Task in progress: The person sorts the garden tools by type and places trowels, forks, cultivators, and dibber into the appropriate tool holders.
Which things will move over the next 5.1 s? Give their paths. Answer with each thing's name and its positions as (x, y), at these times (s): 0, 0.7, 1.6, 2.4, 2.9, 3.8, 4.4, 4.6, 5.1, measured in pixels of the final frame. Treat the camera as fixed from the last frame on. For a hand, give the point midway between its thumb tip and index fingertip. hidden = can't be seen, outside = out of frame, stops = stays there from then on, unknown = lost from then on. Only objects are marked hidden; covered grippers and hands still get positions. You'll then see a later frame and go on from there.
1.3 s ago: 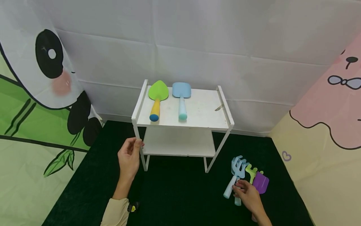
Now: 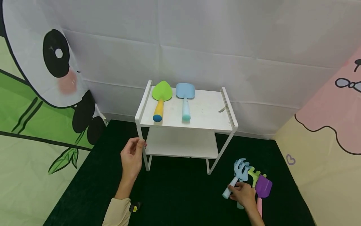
light blue toy garden fork: (235, 180) (233, 179) (237, 185) (237, 191) (231, 191) (214, 179) (203, 168) (200, 165) (194, 155)
right hand: (226, 185) (228, 185) (233, 193) (234, 202) (228, 201) (213, 189) (203, 178) (199, 174) (191, 164)

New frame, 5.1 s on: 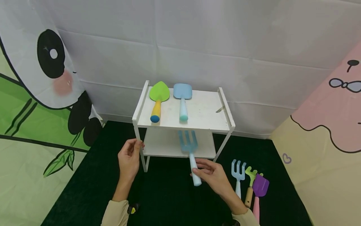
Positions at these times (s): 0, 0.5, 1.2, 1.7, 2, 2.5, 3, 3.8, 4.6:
light blue toy garden fork: (192, 156) (186, 148) (177, 143) (172, 140) (169, 139) (165, 138) stops
right hand: (189, 164) (183, 155) (173, 147) (169, 143) (165, 141) (160, 140) (157, 139) (161, 139) (170, 145)

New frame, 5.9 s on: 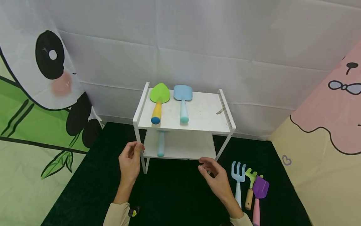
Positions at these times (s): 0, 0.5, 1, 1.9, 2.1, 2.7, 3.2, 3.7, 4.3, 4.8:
right hand: (195, 162) (203, 169) (212, 174) (230, 187) (232, 190) (231, 193) (230, 195) (229, 194) (229, 196) (229, 199)

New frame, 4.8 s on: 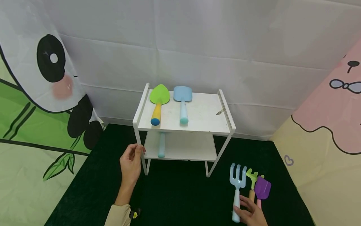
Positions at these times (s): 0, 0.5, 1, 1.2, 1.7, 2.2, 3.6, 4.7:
light blue toy garden fork: (237, 191) (236, 192) (232, 192) (229, 191) (221, 189) (212, 183) (199, 160) (188, 145)
right hand: (230, 200) (230, 202) (225, 200) (222, 200) (215, 198) (208, 193) (195, 169) (183, 151)

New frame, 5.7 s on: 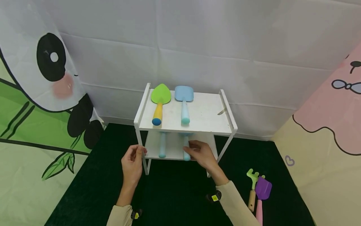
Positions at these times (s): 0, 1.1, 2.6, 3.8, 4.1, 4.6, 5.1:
right hand: (181, 144) (179, 142) (190, 152) (205, 168) (209, 172) (221, 178) (231, 186)

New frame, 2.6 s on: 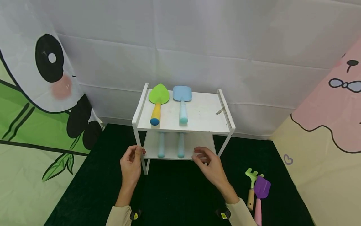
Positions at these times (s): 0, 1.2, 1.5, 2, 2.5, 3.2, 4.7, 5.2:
right hand: (188, 152) (203, 167) (208, 171) (219, 178) (229, 185) (245, 196) (251, 207) (250, 208)

